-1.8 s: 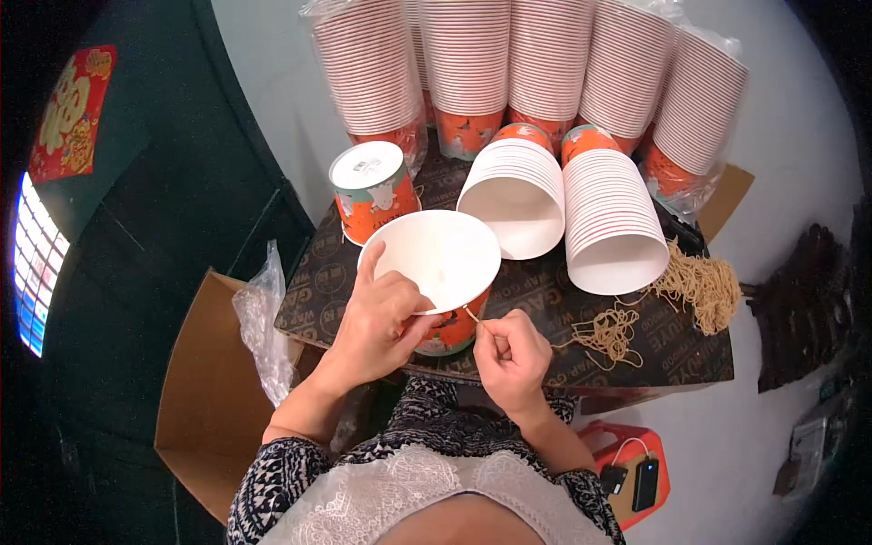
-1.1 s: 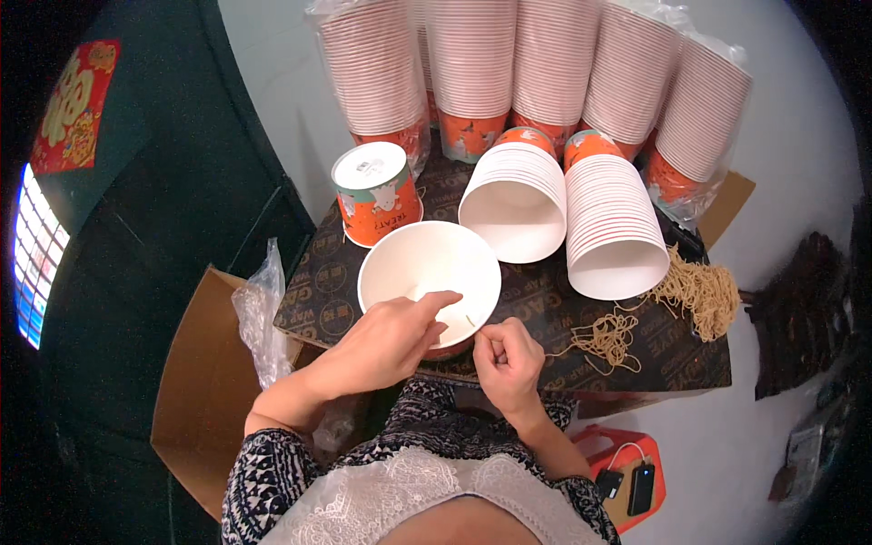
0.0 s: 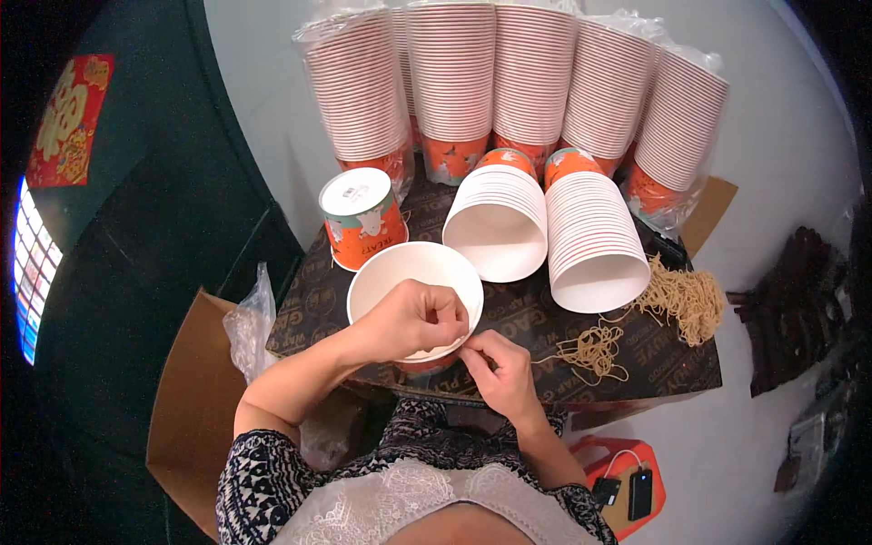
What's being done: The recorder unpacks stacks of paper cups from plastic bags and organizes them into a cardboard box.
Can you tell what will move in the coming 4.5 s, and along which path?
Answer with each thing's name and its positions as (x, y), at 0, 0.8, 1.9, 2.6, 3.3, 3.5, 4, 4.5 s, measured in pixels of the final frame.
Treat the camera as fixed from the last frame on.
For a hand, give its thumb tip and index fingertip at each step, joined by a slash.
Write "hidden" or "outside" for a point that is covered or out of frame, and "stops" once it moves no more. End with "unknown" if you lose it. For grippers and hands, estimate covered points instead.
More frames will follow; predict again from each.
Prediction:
orange paper cup with white interior: (416, 300) (425, 297) (424, 291) (422, 285) stops
single length of tan twine: (493, 357) (477, 314) (479, 307) (474, 289) (475, 295) (476, 297) (476, 306) (469, 323)
left hand: (460, 332)/(447, 336) (471, 339)/(469, 334) (467, 324)/(461, 316) (455, 318)/(451, 302) (452, 312)/(454, 304) (455, 310)/(457, 305) (456, 311)/(455, 306) (457, 303)/(454, 296)
right hand: (466, 349)/(469, 348) (475, 306)/(468, 300) (490, 319)/(488, 305) (485, 306)/(479, 274) (486, 314)/(482, 309) (491, 308)/(484, 296) (480, 326)/(486, 320) (475, 336)/(481, 331)

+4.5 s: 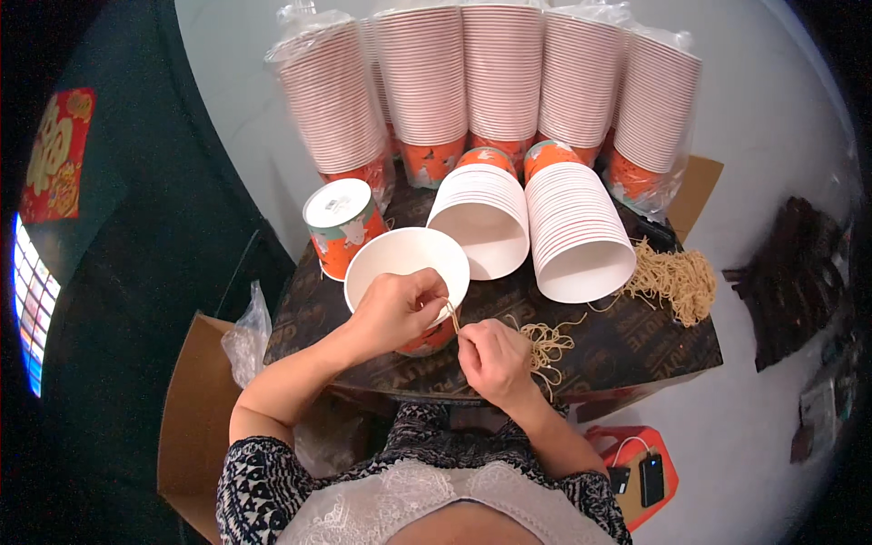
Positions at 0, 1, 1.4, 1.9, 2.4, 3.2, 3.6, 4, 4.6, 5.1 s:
orange paper cup with white interior: (407, 285) (407, 289) (406, 288) (411, 287) (408, 289) (328, 305) (377, 309) (392, 329) (436, 309) (402, 288)
single length of tan twine: (455, 323) (454, 315) (456, 314) (468, 328) (472, 335) (442, 326) (446, 317) (488, 287) (570, 262) (460, 280)
small tangle of tan twine: (545, 347) (545, 347) (545, 347) (545, 347) (554, 339) (638, 339) stops
left hand: (442, 304)/(438, 298) (444, 316)/(435, 308) (447, 325)/(444, 314) (440, 321)/(438, 316) (436, 324)/(426, 310) (362, 342)/(352, 337) (424, 357)/(413, 350) (422, 395)/(420, 380) (358, 333)/(393, 309) (405, 345)/(409, 332)
right hand: (462, 336)/(467, 330) (458, 317)/(459, 315) (458, 316)/(458, 315) (487, 334)/(484, 333) (489, 352)/(493, 339) (648, 320)/(655, 312) (490, 325)/(472, 303) (548, 263)/(503, 237) (676, 270)/(668, 230) (540, 354)/(524, 338)

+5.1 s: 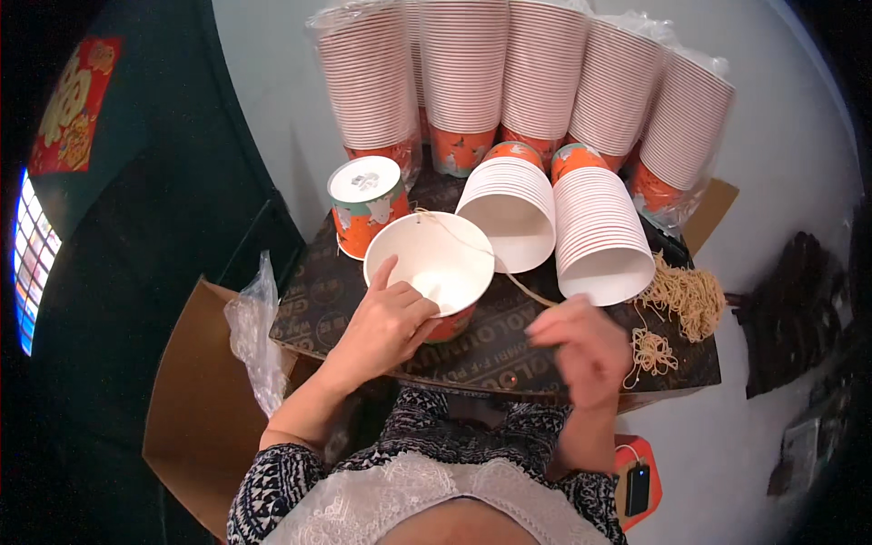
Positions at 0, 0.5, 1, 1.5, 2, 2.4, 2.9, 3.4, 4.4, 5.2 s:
orange paper cup with white interior: (431, 271) (432, 270) (432, 270) (441, 282) (442, 287) (440, 286) stops
single length of tan twine: (501, 270) (497, 274) (497, 277) (483, 238) (473, 237) (472, 237) (475, 255) (475, 262) (481, 258) (483, 257)
left hand: (427, 330)/(434, 317) (450, 345)/(444, 348) (420, 339)/(421, 352) (408, 300)/(414, 298) (416, 272)/(416, 275) (419, 283)/(419, 285) (436, 337)/(443, 324) (464, 347)/(457, 349) (448, 343)/(452, 346) (446, 346)/(447, 345)
right hand: (571, 351)/(559, 335) (483, 369)/(481, 364) (476, 352)/(479, 345) (507, 298)/(499, 274) (475, 285)/(475, 263) (475, 290)/(479, 273) (468, 342)/(472, 330) stops

